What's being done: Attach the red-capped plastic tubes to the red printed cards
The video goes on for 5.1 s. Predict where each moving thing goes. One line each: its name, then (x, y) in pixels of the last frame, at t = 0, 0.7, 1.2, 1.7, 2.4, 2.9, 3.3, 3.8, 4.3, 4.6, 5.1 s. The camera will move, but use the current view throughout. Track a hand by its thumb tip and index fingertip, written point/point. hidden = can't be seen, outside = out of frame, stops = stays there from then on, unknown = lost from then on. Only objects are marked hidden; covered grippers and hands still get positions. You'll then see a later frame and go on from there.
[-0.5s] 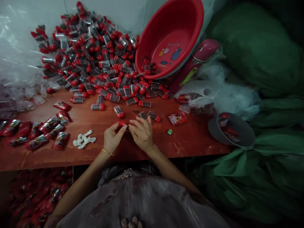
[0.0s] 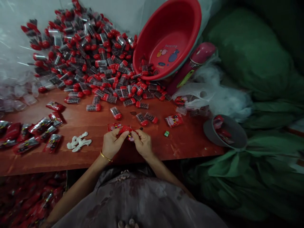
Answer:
red printed card: (126, 132) (124, 123) (125, 127) (126, 127) (130, 132) (127, 126) (124, 125) (123, 127) (89, 121) (52, 120) (52, 120)
red-capped plastic tube: (142, 119) (140, 118) (139, 126) (144, 128) (138, 140) (134, 136) (131, 136) (129, 134) hidden hidden hidden
left hand: (128, 132)/(129, 133) (125, 122)/(122, 127) (126, 123)/(123, 127) (125, 123)/(122, 128) (129, 127)/(130, 132) (133, 129)/(132, 132) (134, 129)/(138, 128) (132, 128)/(138, 130) (95, 120)/(101, 123) (60, 114)/(73, 113) (121, 132)/(118, 124)
right hand: (132, 132)/(131, 138) (141, 120)/(133, 117) (143, 131)/(142, 124) (148, 131)/(144, 129) (141, 134)/(140, 144) (138, 133)/(135, 139) (136, 132)/(133, 138) (131, 137)/(132, 137) (133, 122)/(136, 119) (138, 124)/(139, 116) (128, 131)/(126, 130)

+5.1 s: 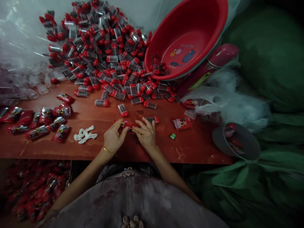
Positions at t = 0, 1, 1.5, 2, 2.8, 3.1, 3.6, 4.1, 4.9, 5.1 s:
red-capped plastic tube: (152, 119) (152, 119) (152, 128) (148, 135) (153, 132) (149, 136) (149, 135) (145, 131) (143, 132) (140, 131)
red printed card: (128, 126) (131, 125) (134, 124) (136, 126) (133, 125) (135, 127) (135, 127) (132, 125) (131, 122) (134, 126)
left hand: (128, 129)/(125, 120) (138, 125)/(137, 125) (139, 121)/(135, 125) (140, 123)/(135, 126) (136, 122)/(134, 125) (139, 124)/(136, 126) (143, 128)/(139, 128) (143, 127)/(142, 129) (142, 127)/(144, 128) (144, 129)/(146, 134)
right hand: (134, 129)/(131, 128) (140, 125)/(136, 129) (149, 129)/(153, 125) (158, 134)/(154, 132) (152, 135)/(152, 129) (152, 142)/(148, 130) (148, 139)/(147, 129) (143, 135)/(142, 125) (143, 136)/(142, 134) (139, 134)/(143, 137)

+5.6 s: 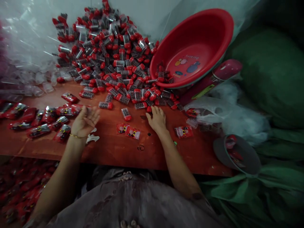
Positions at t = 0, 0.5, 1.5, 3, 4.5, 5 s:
red printed card: (82, 110) (89, 114) stops
red printed card: (133, 133) (130, 132) (136, 126) (139, 131) (131, 127) (130, 126)
red-capped plastic tube: (152, 110) (156, 124) (156, 124) (153, 144) (143, 138) (140, 135)
left hand: (85, 108)/(93, 110) (126, 129)/(125, 125) (141, 128)/(140, 127) (149, 138)/(145, 138) (146, 132)/(147, 132) (140, 131)/(144, 133)
right hand: (147, 114)/(150, 108) (134, 136)/(131, 133) (143, 128)/(138, 132) (149, 146)/(148, 147) (141, 139)/(138, 137) (137, 137)/(137, 137)

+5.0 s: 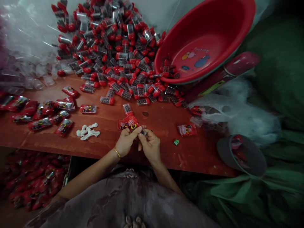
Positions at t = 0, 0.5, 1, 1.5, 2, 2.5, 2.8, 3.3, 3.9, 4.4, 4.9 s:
red printed card: (132, 122) (118, 121) (79, 106) (82, 103) stops
red-capped plastic tube: (141, 131) (125, 126) hidden hidden hidden hidden hidden hidden hidden hidden hidden
red printed card: hidden hidden (135, 129) (132, 128) (137, 122) (143, 119) (144, 120) (132, 118) (137, 126) (141, 132) (137, 124)
red-capped plastic tube: hidden hidden (149, 113) (155, 120) (155, 120) (155, 120) (155, 120) (154, 124) (156, 137) (152, 139) (147, 133)
left hand: (142, 127)/(145, 130) (125, 123)/(130, 125) (70, 102)/(84, 101) (124, 121)/(122, 116) (137, 121)/(130, 130) (136, 121)/(130, 109) (140, 125)/(137, 117) (138, 120)/(134, 122) (140, 122)/(136, 124) (146, 127)/(143, 129) (144, 127)/(143, 132)
right hand: (138, 134)/(138, 133) (122, 127)/(128, 132) (141, 119)/(141, 112) (139, 131)/(135, 130) (141, 127)/(144, 120) (151, 119)/(147, 123) (151, 121)/(146, 124) (158, 125)/(151, 118) (156, 139)/(153, 138) (151, 142)/(149, 145) (145, 134)/(145, 139)

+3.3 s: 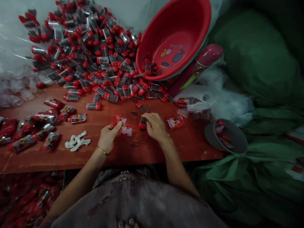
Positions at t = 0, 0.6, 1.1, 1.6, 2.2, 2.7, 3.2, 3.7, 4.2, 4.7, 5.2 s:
red printed card: (119, 121) (125, 128) (130, 133) (125, 126) (123, 122) (125, 120) (123, 127) (67, 115) (64, 114) stops
red-capped plastic tube: (143, 124) (146, 136) (142, 139) (136, 133) (134, 132) (135, 130) (131, 133) hidden hidden hidden hidden
left hand: (124, 123)/(122, 124) (126, 124)/(125, 127) (132, 128)/(131, 130) (131, 129)/(131, 133) (131, 125)/(131, 128) (134, 128)/(135, 131) (130, 127)/(136, 131) (67, 109)/(78, 109) (117, 121)/(115, 118) (125, 123)/(126, 130) (121, 118)/(119, 120)
right hand: (146, 123)/(139, 118) (145, 138)/(143, 137) (140, 142)/(140, 144) (134, 134)/(135, 139) (133, 135)/(132, 137) (136, 134)/(133, 136) (129, 136)/(132, 140) (125, 119)/(126, 112) (128, 121)/(125, 121) (130, 123)/(129, 130) (137, 112)/(140, 105)

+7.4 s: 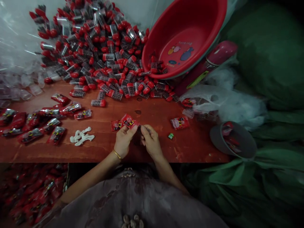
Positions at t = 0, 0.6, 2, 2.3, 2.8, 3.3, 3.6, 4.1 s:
red printed card: (83, 115) (83, 115) (83, 115) (83, 115) (75, 113) (73, 116) stops
red printed card: (129, 122) (134, 125) (66, 106) hidden hidden hidden hidden hidden
red-capped plastic tube: (98, 103) (98, 103) (102, 103) (129, 112) (134, 116) (141, 121) stops
red-capped plastic tube: hidden hidden (118, 96) (145, 106) (158, 118) stops
left hand: (138, 126)/(135, 129) (144, 131)/(142, 135) (64, 106)/(68, 104) (56, 108)/(60, 106) (71, 110)/(78, 116) (130, 133)/(130, 133) (130, 134)/(128, 137) (125, 125)/(124, 125)
right hand: (141, 128)/(140, 133) (144, 130)/(142, 130) (96, 107)/(98, 97) (123, 115)/(123, 105) (131, 129)/(129, 128) (133, 132)/(131, 126) (134, 132)/(135, 141) (134, 120)/(137, 120)

